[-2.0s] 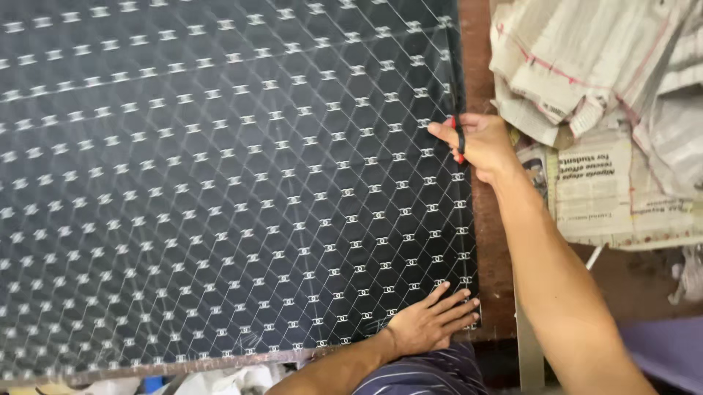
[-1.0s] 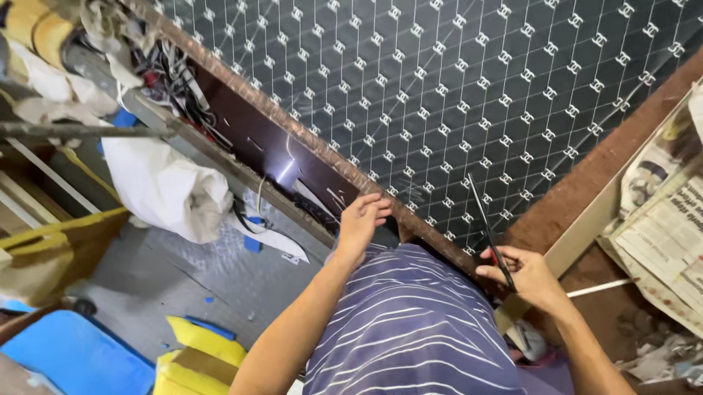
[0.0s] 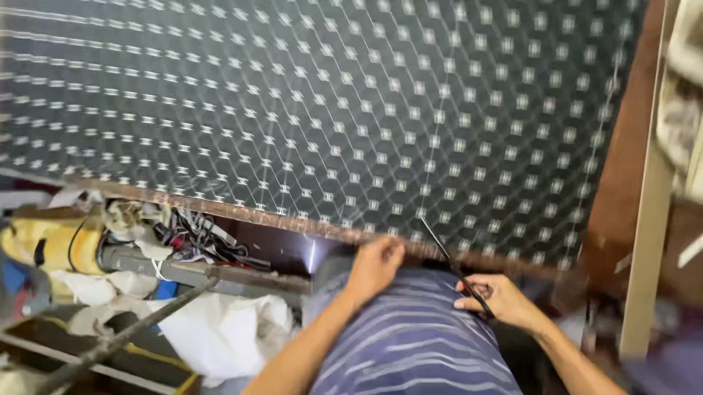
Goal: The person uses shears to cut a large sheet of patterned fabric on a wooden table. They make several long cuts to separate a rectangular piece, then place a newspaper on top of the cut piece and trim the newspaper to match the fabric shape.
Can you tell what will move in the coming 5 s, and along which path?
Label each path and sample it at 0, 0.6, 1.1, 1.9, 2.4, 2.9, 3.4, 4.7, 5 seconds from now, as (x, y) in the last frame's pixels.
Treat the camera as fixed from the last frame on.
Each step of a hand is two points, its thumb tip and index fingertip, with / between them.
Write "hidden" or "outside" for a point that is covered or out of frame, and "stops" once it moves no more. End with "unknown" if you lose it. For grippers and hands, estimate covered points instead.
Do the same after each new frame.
shears with red and black handles: (457, 270) (418, 299) (416, 296) (417, 276) (421, 262) (421, 257) (424, 236) (431, 196) (434, 183)
left hand: (400, 251)/(400, 245) (400, 242)/(400, 222) stops
right hand: (458, 305)/(458, 295) (399, 328)/(404, 318) (395, 320)/(402, 311) (394, 296)/(403, 293) (396, 279)/(405, 276) (398, 274)/(407, 273) (399, 259)/(407, 258) (408, 216)/(418, 218) (412, 201)/(420, 202)

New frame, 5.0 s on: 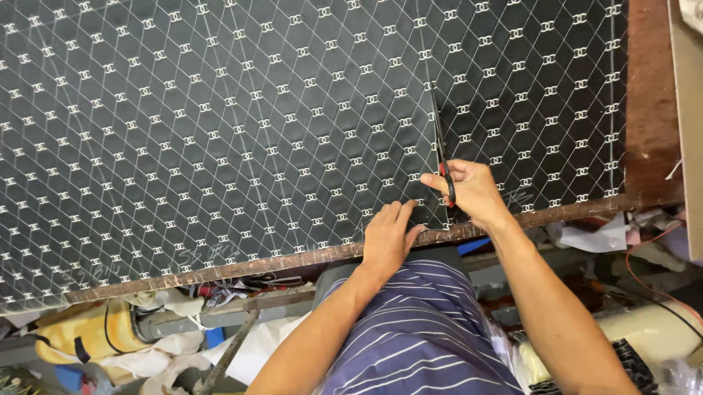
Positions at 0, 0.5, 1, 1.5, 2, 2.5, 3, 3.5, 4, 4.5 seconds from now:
shears with red and black handles: (442, 150) (440, 149) (436, 121) (432, 96) (428, 88) (425, 68) (421, 41) (414, 3) outside outside
right hand: (424, 179)/(432, 176) (422, 177)/(432, 176) (418, 151)/(428, 150) (414, 129)/(424, 131) (410, 116)/(420, 117) (405, 98)/(414, 98) (401, 71)/(413, 74) (396, 36)/(407, 42) (391, 0)/(405, 13) outside/(404, 3)

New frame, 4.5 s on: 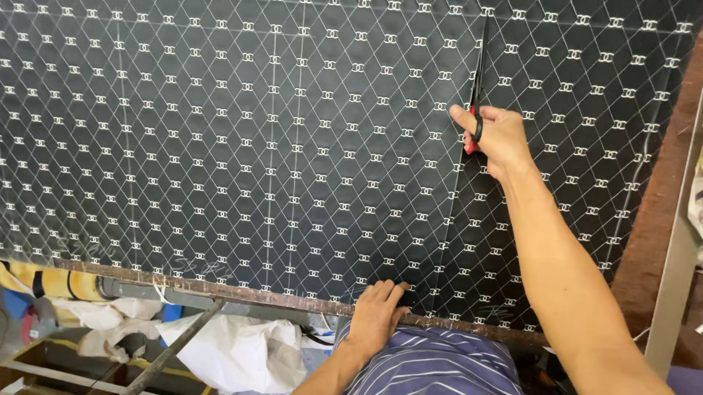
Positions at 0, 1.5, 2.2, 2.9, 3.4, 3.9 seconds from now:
shears with red and black handles: (476, 94) (321, 360) (305, 340) (300, 342) (301, 324) (299, 307)
left hand: (407, 310)/(408, 286) (266, 286)/(266, 244) (267, 299)/(267, 246) stops
right hand: (454, 112)/(461, 124) outside/(311, 392) (278, 364)/(291, 353) (273, 363)/(287, 359) (276, 344)/(289, 338) (276, 325)/(288, 318)

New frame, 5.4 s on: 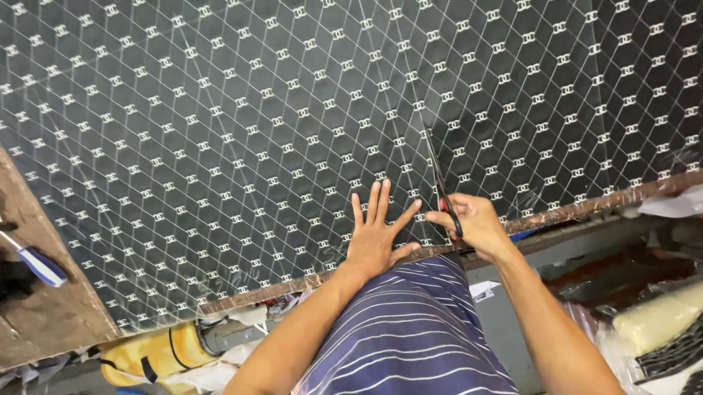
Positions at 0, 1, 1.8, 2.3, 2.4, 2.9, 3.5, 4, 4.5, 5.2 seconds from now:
shears with red and black handles: (442, 184) (432, 156) (424, 120) (419, 97) (420, 99) (454, 224) (437, 160) (437, 158) (422, 101) (412, 75)
right hand: (428, 217)/(438, 215) (418, 185)/(428, 182) (408, 154)/(418, 153) (403, 130)/(413, 131) (405, 131)/(415, 131) (448, 257)/(446, 244) (432, 196)/(431, 191) (423, 195)/(429, 189) (404, 130)/(414, 134) (396, 107)/(407, 112)

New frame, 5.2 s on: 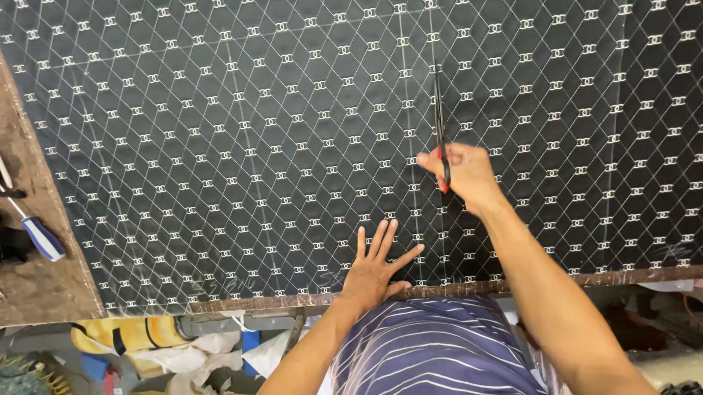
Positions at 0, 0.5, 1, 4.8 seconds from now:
shears with red and black handles: (442, 132) (440, 117) (438, 92) hidden
left hand: (411, 287)/(423, 244) (411, 286)/(423, 244) (411, 287)/(424, 245) (399, 244)/(405, 230)
right hand: (421, 158)/(430, 163) (419, 145)/(429, 149) (418, 116)/(428, 122) (397, 223)/(396, 221)

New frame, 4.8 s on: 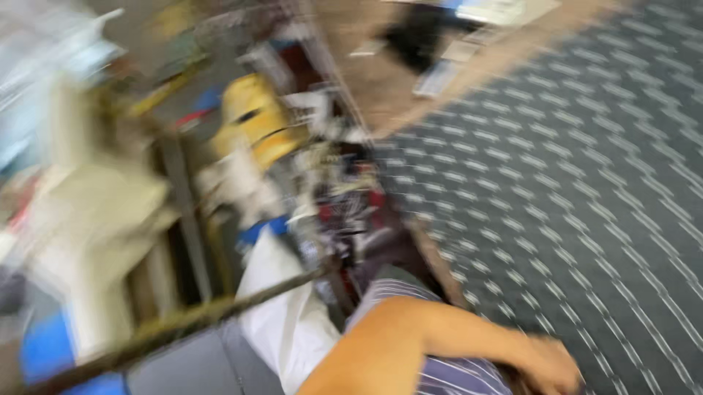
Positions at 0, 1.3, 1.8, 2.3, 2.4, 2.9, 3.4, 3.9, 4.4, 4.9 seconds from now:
right hand: (567, 391)/(557, 383) outside outside outside outside outside outside outside outside outside

